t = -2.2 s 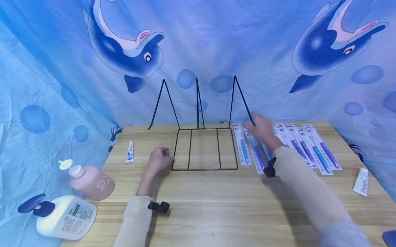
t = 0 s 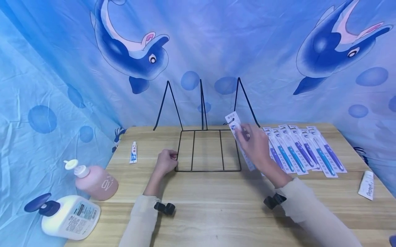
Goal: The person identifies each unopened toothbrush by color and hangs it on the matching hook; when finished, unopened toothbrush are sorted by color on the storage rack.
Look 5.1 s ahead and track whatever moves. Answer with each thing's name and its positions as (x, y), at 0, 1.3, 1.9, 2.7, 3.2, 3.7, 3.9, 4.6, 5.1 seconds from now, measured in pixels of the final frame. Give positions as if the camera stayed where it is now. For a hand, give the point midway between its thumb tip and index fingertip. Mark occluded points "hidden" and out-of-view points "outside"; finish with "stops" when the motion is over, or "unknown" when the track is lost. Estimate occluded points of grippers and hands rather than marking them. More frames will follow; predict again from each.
packaged blue toothbrush: (243, 142) (217, 144) (211, 128) (203, 103) (201, 102) (202, 105) stops
right hand: (235, 128) (207, 139) (204, 122) (198, 95) (198, 94) (216, 106) (236, 111) (254, 139) (255, 135)

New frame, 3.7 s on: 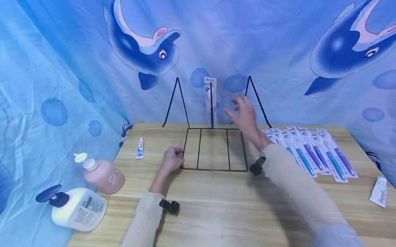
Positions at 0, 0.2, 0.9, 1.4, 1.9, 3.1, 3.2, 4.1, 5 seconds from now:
packaged purple toothbrush: (267, 152) (267, 152) (267, 153) (269, 150) (273, 143) (301, 142) (297, 144) (263, 126) (249, 100)
right hand: (225, 105) (245, 110) (262, 139) (264, 136) (268, 126) (290, 133) (288, 137) (262, 118) (249, 90)

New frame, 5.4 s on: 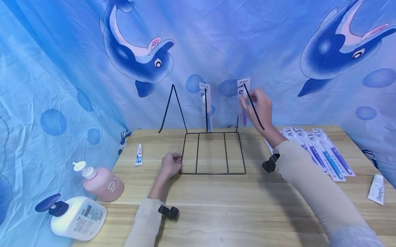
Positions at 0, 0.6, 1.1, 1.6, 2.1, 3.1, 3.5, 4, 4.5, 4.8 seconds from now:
packaged purple toothbrush: (282, 162) (282, 162) (277, 152) (276, 150) (281, 142) (299, 142) (287, 146) (265, 139) (247, 118) (244, 111)
right hand: (243, 98) (268, 126) (269, 141) (268, 136) (272, 125) (285, 132) (276, 137) (260, 127) (248, 109) (244, 101)

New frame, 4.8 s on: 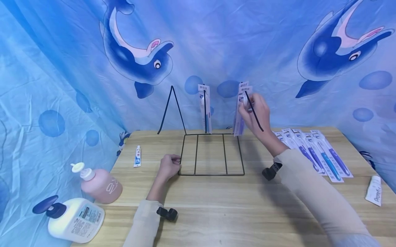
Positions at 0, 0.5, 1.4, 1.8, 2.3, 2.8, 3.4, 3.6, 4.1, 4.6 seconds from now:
packaged blue toothbrush: (289, 150) (289, 150) (289, 150) (283, 151) (284, 150) (284, 145) (290, 136) (292, 135) (282, 143) (233, 148)
right hand: (243, 102) (242, 101) (276, 129) (274, 140) (276, 137) (278, 128) (282, 118) (282, 116) (268, 127) (226, 138)

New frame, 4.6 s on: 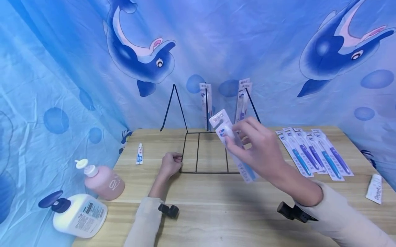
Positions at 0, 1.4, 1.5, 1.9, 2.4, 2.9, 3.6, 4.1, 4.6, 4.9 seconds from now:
packaged blue toothbrush: (234, 146) (208, 113) stops
packaged blue toothbrush: (296, 154) (296, 154) (296, 154) (296, 154) (296, 154) (296, 154) (294, 153) (294, 149) (297, 143) (297, 139)
right hand: (228, 137) (204, 106) (204, 104) (205, 104) (221, 117) (280, 128) (286, 139) (288, 132) (290, 123) (289, 118)

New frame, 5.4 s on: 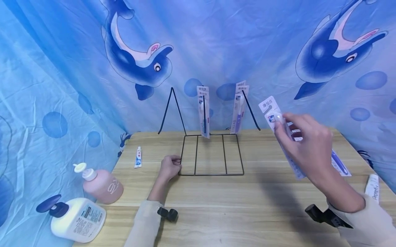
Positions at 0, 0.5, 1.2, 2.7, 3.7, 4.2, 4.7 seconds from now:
packaged blue toothbrush: (284, 139) (235, 141) (218, 144) (205, 113) stops
right hand: (278, 120) (230, 136) (212, 141) (202, 107) (232, 131) (287, 130) (293, 141)

